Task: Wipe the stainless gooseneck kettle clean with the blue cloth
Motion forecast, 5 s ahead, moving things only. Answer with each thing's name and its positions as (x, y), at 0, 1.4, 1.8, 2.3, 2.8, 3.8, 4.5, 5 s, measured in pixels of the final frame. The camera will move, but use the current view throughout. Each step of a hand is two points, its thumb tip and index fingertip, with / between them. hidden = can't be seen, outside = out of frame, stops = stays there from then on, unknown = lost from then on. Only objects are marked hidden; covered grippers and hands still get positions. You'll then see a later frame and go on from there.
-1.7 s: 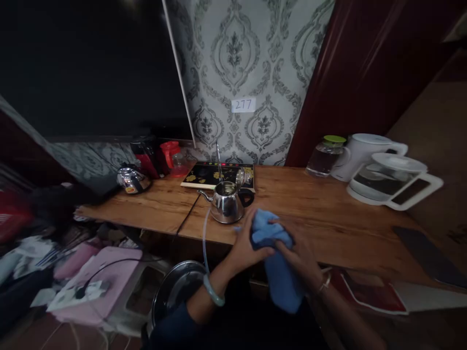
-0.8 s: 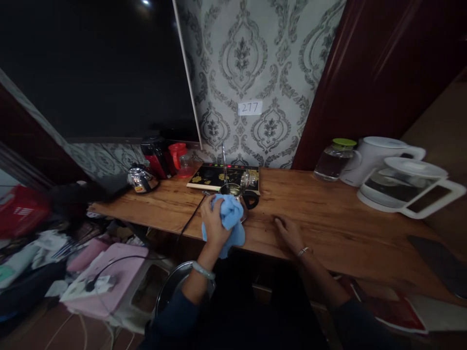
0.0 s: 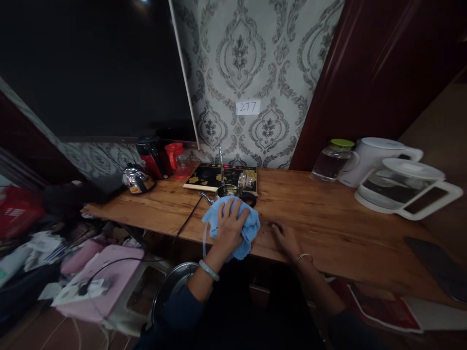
blue cloth: (233, 226) (227, 233) (201, 225) (174, 210) (167, 210) stops
left hand: (245, 224)/(249, 210) (224, 221)/(214, 209) (192, 208)/(174, 198) (179, 204)/(176, 194) (171, 203)/(165, 198) (170, 203)/(162, 200) stops
right hand: (272, 224)/(266, 224) (272, 225)/(265, 224) (272, 225)/(266, 225) (271, 224)/(265, 224) (272, 225)/(265, 225) (259, 206)/(255, 210) stops

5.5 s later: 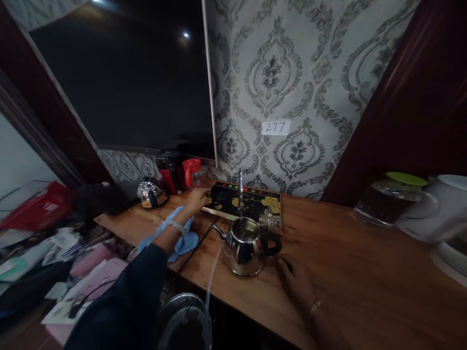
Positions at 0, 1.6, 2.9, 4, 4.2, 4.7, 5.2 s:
stainless gooseneck kettle: (244, 247) (244, 247) (244, 247) (266, 262) (264, 262) (259, 258) (259, 258)
left hand: (203, 197)/(210, 191) (225, 191)/(230, 188) (230, 238)/(219, 219) (262, 239)/(264, 220) (257, 241)/(257, 222) (253, 247)/(252, 231) (252, 251)/(251, 231)
right hand: (278, 258)/(272, 260) (278, 257)/(271, 261) (295, 265)/(288, 255) (295, 275)/(288, 281) stops

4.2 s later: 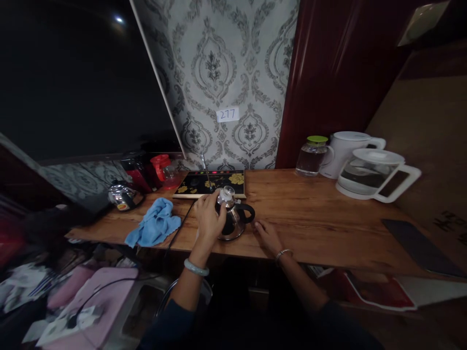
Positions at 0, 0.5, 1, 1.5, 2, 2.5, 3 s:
blue cloth: (155, 225) (155, 225) (155, 225) (156, 223) (158, 220) (189, 212) (238, 223)
left hand: (222, 204)/(220, 192) (221, 209)/(220, 200) (221, 213)/(219, 200) (174, 213)/(163, 204) (159, 220)/(157, 217) (189, 233)/(178, 224) (235, 237)/(240, 222)
right hand: (254, 222)/(253, 229) (255, 222)/(251, 227) (254, 223)/(251, 228) (254, 223)/(251, 227) (254, 223)/(251, 228) (255, 224)/(251, 226) (253, 227)/(250, 219)

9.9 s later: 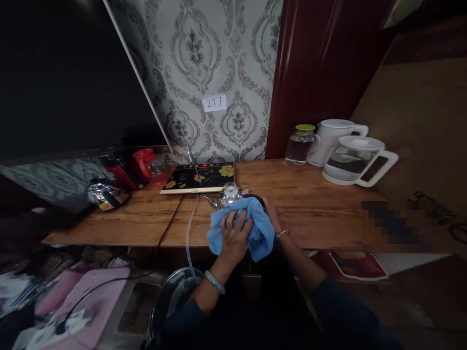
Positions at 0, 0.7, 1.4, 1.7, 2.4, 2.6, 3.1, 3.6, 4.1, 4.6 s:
blue cloth: (244, 227) (259, 256) (285, 226) (284, 226) (243, 209) (241, 211) (255, 224) (234, 207) (246, 215) (247, 204)
stainless gooseneck kettle: (231, 201) (234, 208) (233, 208) (233, 209) (226, 211) (225, 211) (227, 213) (223, 210) (225, 213) (227, 214)
left hand: (245, 229)/(253, 219) (258, 249)/(260, 230) (268, 214)/(261, 202) (266, 219)/(261, 215) (231, 225)/(234, 233) (231, 225)/(234, 235) (226, 222)/(231, 238) (218, 219)/(223, 237) (217, 219)/(223, 236) (211, 216)/(216, 233)
right hand: (254, 204)/(251, 202) (265, 237)/(260, 215) (296, 219)/(306, 205) (296, 221)/(305, 206) (241, 219)/(245, 191) (238, 217)/(235, 196) (259, 223)/(256, 204) (231, 218)/(224, 201) (245, 220)/(239, 205) (246, 200)/(245, 183)

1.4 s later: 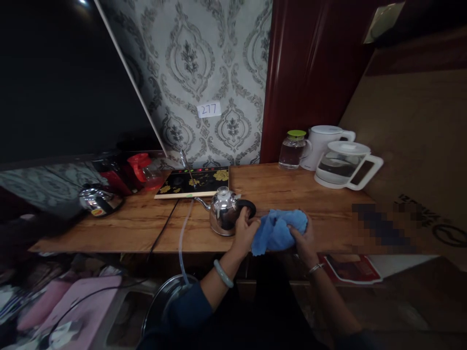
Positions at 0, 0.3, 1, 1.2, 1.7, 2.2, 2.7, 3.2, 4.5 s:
blue cloth: (278, 230) (278, 231) (235, 214) (235, 216) (249, 228) (227, 212) (240, 219) (241, 209) (226, 211)
stainless gooseneck kettle: (226, 213) (226, 214) (219, 216) (218, 216) (220, 218) (216, 215) (218, 218) (220, 219) (218, 222)
left hand: (261, 218)/(254, 207) (258, 223)/(253, 219) (224, 230)/(226, 238) (223, 230)/(227, 240) (218, 227)/(224, 243) (210, 224)/(216, 242) (210, 224)/(217, 242) (204, 221)/(209, 238) (202, 222)/(208, 235)
right hand: (288, 223)/(299, 209) (288, 224)/(298, 210) (233, 223)/(237, 195) (231, 222)/(228, 201) (253, 228)/(250, 209) (224, 223)/(217, 206) (239, 225)/(232, 209) (239, 205)/(238, 188) (220, 225)/(211, 208)

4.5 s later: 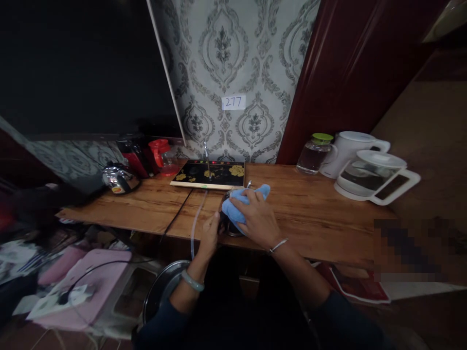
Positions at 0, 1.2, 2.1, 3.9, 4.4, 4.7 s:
blue cloth: (242, 205) (249, 249) (209, 232) (164, 194) stops
stainless gooseneck kettle: (233, 215) (237, 210) (237, 210) (263, 211) (296, 199) (304, 196)
left hand: (219, 212)/(221, 226) (238, 260)/(224, 223) (216, 236)/(207, 227) (249, 229)/(242, 210) unknown
right hand: (236, 218)/(229, 200) (250, 241)/(249, 221) (233, 239)/(227, 229) (278, 218)/(276, 220) (319, 210)/(319, 207) (290, 224)/(287, 209)

